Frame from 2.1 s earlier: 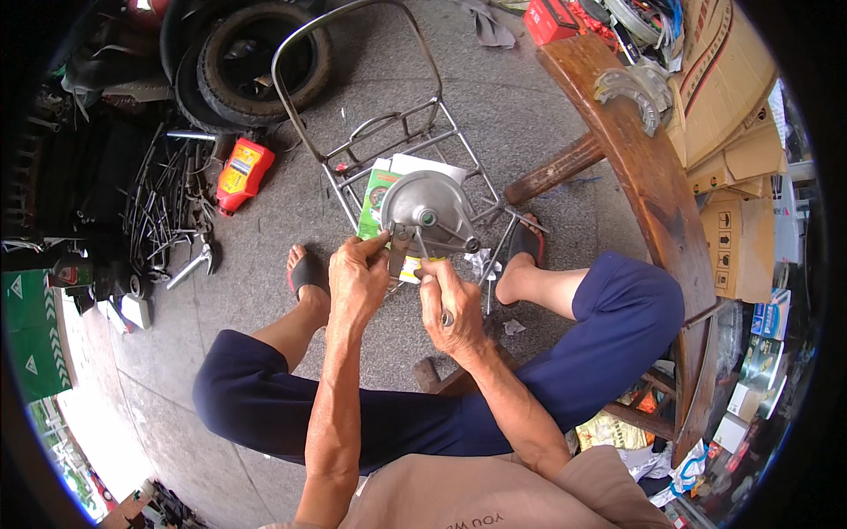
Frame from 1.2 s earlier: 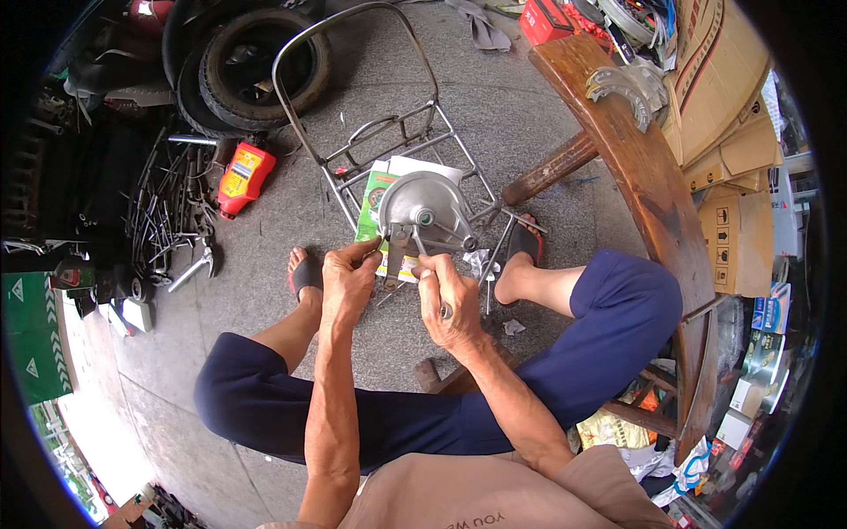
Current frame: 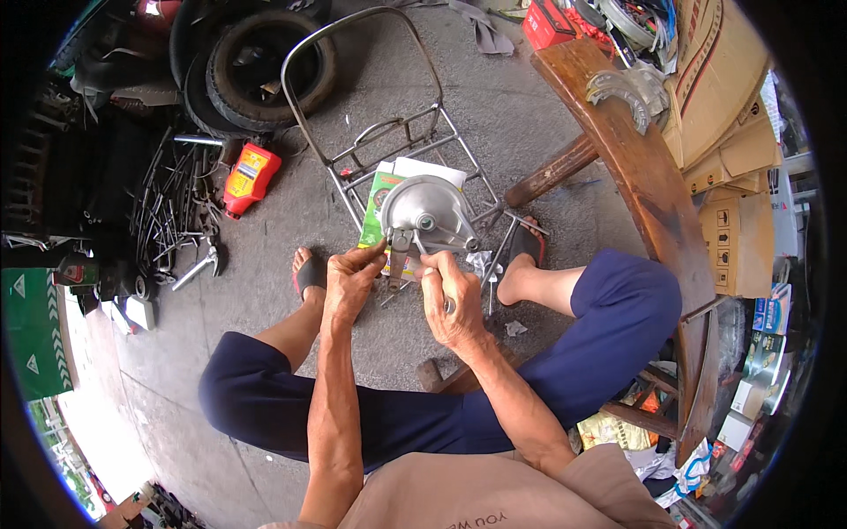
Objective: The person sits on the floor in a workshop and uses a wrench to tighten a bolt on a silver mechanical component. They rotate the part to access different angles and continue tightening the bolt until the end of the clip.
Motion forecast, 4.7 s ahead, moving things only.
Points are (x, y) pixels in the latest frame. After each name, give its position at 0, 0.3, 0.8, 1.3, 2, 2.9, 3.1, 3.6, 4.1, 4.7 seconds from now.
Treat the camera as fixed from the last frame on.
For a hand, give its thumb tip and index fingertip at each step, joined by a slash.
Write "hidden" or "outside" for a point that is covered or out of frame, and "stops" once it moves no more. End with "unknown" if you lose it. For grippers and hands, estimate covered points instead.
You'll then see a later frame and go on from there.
long silver combination wrench: (430, 266) (437, 262) (448, 262) (442, 256) (437, 264) (437, 259) (437, 257) (438, 251) (433, 247) (432, 248)
short silver wrench: (376, 250) (379, 248) (379, 246) (373, 240) (388, 237) (393, 232) (392, 232) (394, 228) (392, 226) (383, 232)
left hand: (383, 257)/(384, 241) (385, 255)/(387, 238) (385, 255)/(386, 237) (371, 245)/(370, 229) (385, 248)/(386, 232) (385, 244)/(388, 241) (380, 240)/(388, 236) (391, 242)/(387, 245) (387, 243)/(385, 243) (390, 235)/(383, 235)
right hand: (432, 269)/(426, 262) (436, 259)/(430, 257) (440, 251)/(432, 250) (435, 254)/(435, 255) (437, 265)/(430, 259) (432, 264)/(432, 265) (433, 259)/(431, 262) (433, 253)/(431, 256) (428, 245)/(424, 248) (431, 240)/(427, 244)

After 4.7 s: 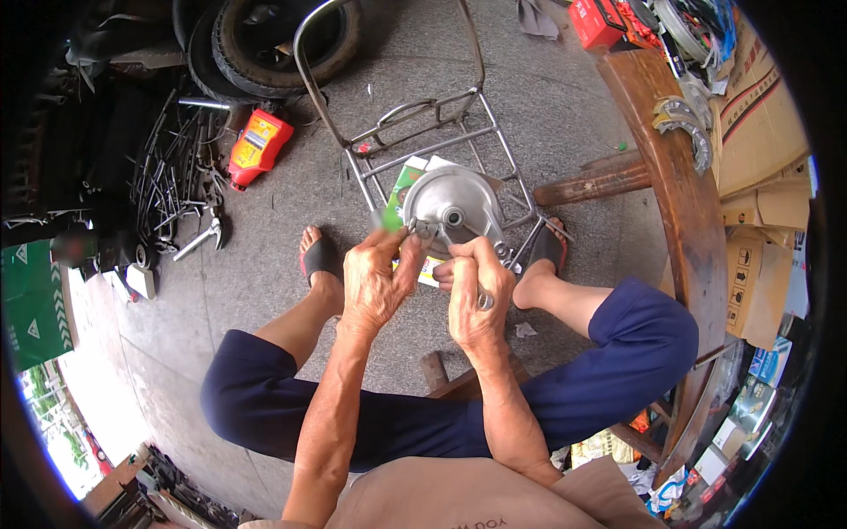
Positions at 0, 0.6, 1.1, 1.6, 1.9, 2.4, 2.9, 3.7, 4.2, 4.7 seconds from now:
long silver combination wrench: (461, 263) (462, 262) (463, 264) (463, 255) (461, 261) (460, 259) (456, 260) (458, 260) (460, 258) (515, 299)
short silver wrench: (405, 234) hidden hidden hidden hidden (415, 243) (407, 249) (410, 249) (411, 252) (340, 250)
left hand: (413, 240)/(404, 236) (402, 235)/(399, 246) (405, 239)/(394, 258) (411, 228)/(420, 251) (410, 221)/(426, 260) (424, 225)/(424, 247) (443, 254)/(423, 233) (447, 258)/(430, 246) (451, 253)/(436, 250) (355, 242)/(385, 268)
right hand: (461, 256)/(454, 256) (458, 255)/(449, 258) (463, 254)/(452, 253) (458, 250)/(458, 244) (459, 256)/(455, 255) (451, 260)/(454, 262) (449, 255)/(449, 259) (452, 256)/(450, 254) (459, 250)/(454, 253) (507, 291)/(501, 293)

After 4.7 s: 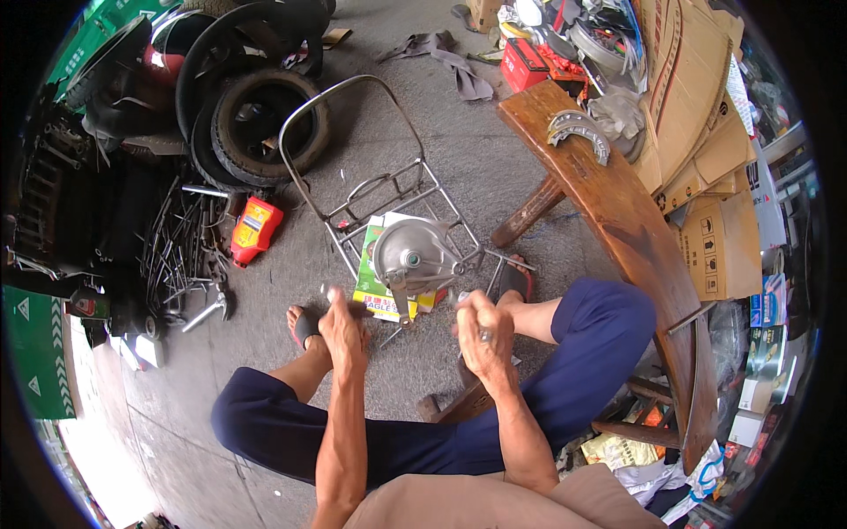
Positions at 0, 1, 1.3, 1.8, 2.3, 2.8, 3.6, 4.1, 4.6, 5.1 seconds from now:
silver drum brake plate: (412, 257) (412, 257) (412, 257) (414, 256) (385, 169) (373, 132) (387, 164) (431, 179) (451, 212) (426, 215)
long silver combination wrench: (472, 315) (435, 364) (426, 375) (520, 182) (479, 130) (454, 97) (441, 137) (473, 135) (499, 104) (490, 119)
short silver wrench: (328, 296) (390, 345) (389, 345) stops
left hand: (340, 290)/(367, 311) (397, 343)/(405, 346) (393, 343)/(398, 346) (407, 285)/(412, 290) (346, 187)/(355, 214) (330, 163)/(362, 193) (373, 225)/(383, 223) (390, 230)/(387, 221) (384, 236)/(398, 202) (384, 223)/(383, 181)
right hand: (464, 308)/(461, 313) (413, 366)/(424, 366) (441, 371)/(435, 373) (510, 218)/(489, 230) (481, 162)/(466, 167) (458, 131)/(442, 138) (456, 163)/(447, 177) (477, 152)/(456, 157) (497, 127)/(463, 129) (490, 132)/(459, 135)

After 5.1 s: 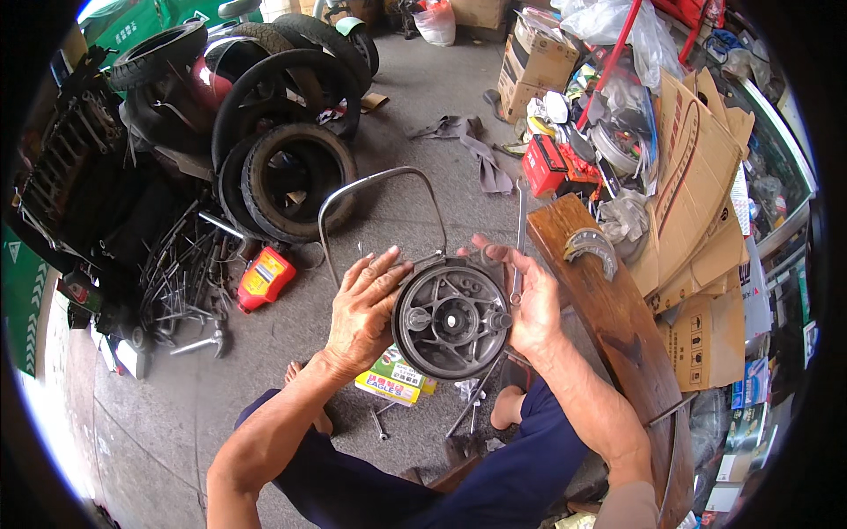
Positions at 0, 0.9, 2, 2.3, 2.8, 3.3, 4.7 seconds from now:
silver drum brake plate: (451, 320) (453, 341) (449, 341) (449, 341) (443, 332) (414, 343) (420, 318)
long silver combination wrench: (519, 241) (530, 272) (529, 271) (529, 271) (520, 275) (455, 286) (477, 275)
left hand: (409, 318)/(416, 282) (412, 335)/(424, 291) (393, 320)/(404, 260) (401, 325)/(409, 274) (404, 308)/(413, 297) (373, 325)/(385, 325) (363, 325)/(392, 357)
right hand: (516, 252)/(491, 253) (526, 278)/(500, 281) (522, 275)/(498, 282) (519, 277)/(498, 282) (512, 277)/(492, 279) (445, 296)/(436, 304) (478, 302)/(467, 314)

